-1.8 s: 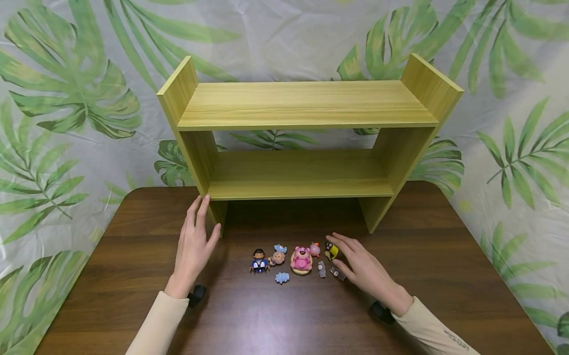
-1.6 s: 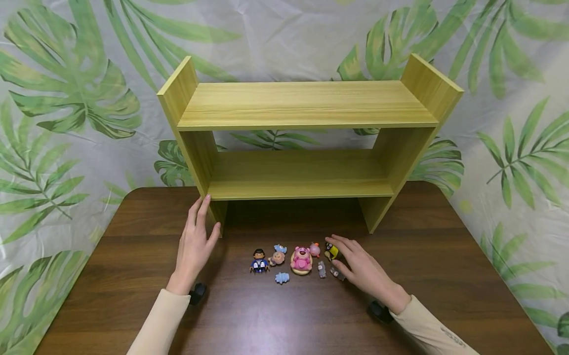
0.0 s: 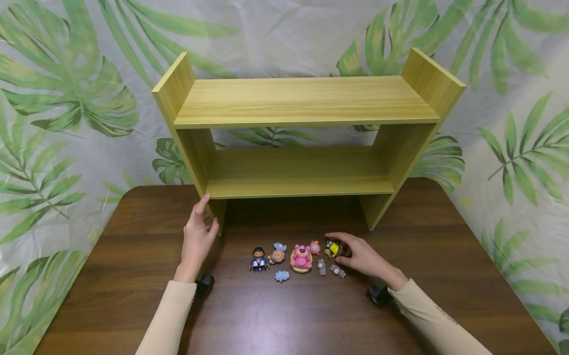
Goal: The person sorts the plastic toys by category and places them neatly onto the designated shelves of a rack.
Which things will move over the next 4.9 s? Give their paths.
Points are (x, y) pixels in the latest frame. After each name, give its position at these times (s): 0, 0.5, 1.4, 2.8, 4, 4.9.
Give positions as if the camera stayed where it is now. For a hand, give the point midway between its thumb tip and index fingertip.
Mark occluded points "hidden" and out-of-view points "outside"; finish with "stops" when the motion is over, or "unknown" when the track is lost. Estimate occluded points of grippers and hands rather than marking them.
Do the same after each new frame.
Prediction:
yellow minion figure: (333, 248) (333, 248) (321, 237) (281, 210) (252, 186) (235, 176)
right hand: (334, 247) (332, 247) (319, 237) (281, 211) (251, 185) (236, 172)

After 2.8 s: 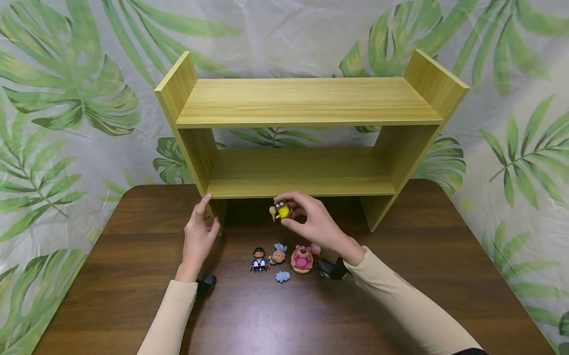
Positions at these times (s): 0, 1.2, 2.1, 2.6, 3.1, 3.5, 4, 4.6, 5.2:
yellow minion figure: (282, 210) (253, 186) (236, 176) (227, 172) stops
right hand: (282, 211) (253, 185) (238, 172) (230, 170) (226, 169) (232, 169) (262, 178) (301, 197) (316, 217)

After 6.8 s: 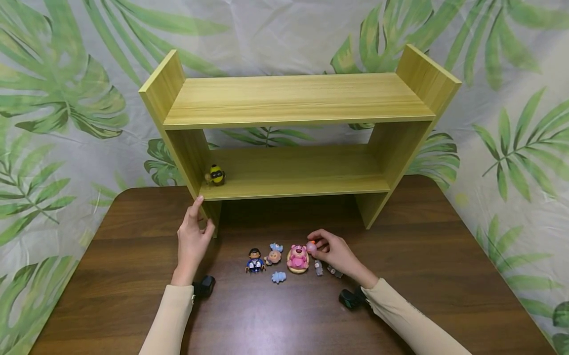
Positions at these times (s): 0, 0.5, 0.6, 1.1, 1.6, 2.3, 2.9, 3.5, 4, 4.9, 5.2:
small pink chick figure: (312, 247) (312, 247) (312, 247) (313, 244) (309, 236) (303, 226) (292, 214) (285, 205) (278, 196) (261, 182) (257, 178)
right hand: (313, 244) (313, 245) (313, 244) (313, 242) (310, 236) (303, 224) (293, 210) (286, 202) (279, 193) (261, 180) (259, 176)

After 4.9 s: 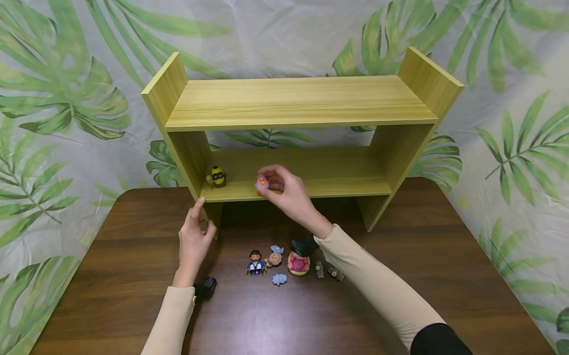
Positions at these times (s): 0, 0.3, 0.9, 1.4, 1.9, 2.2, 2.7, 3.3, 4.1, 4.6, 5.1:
small pink chick figure: (262, 183) (259, 179) (252, 175) stops
right hand: (263, 181) (260, 177) (254, 173) (252, 173) (254, 173) (254, 173) (254, 174) (275, 177) (301, 199) (309, 227) (317, 250)

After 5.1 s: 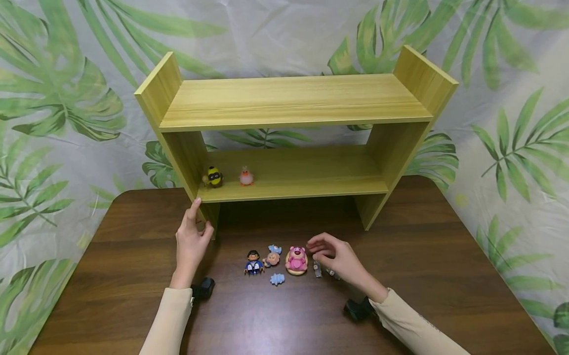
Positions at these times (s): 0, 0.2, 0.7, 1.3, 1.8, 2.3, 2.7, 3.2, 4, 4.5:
small gray animal figure: (317, 269) (317, 269) (317, 268) (316, 267) (317, 263) (316, 260) (312, 254) (309, 245) (299, 220) (295, 206)
right hand: (314, 249) (316, 255) (318, 263) (317, 266) (318, 260) (317, 257) (314, 249) (312, 241) (302, 218) (297, 205)

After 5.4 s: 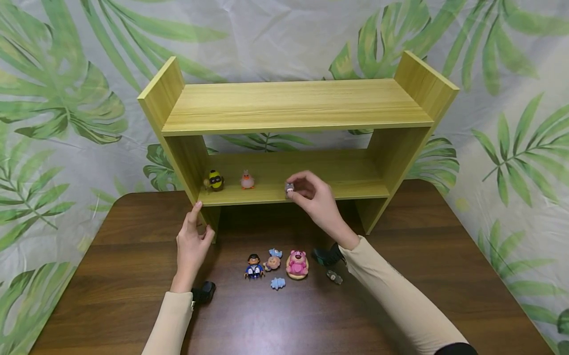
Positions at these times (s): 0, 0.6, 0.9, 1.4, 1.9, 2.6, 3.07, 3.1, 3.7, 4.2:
small gray animal figure: (290, 188) (281, 180) stops
right hand: (291, 187) (281, 179) (280, 177) (280, 177) (283, 177) (300, 187) (312, 197) (312, 198) (314, 218) (308, 239)

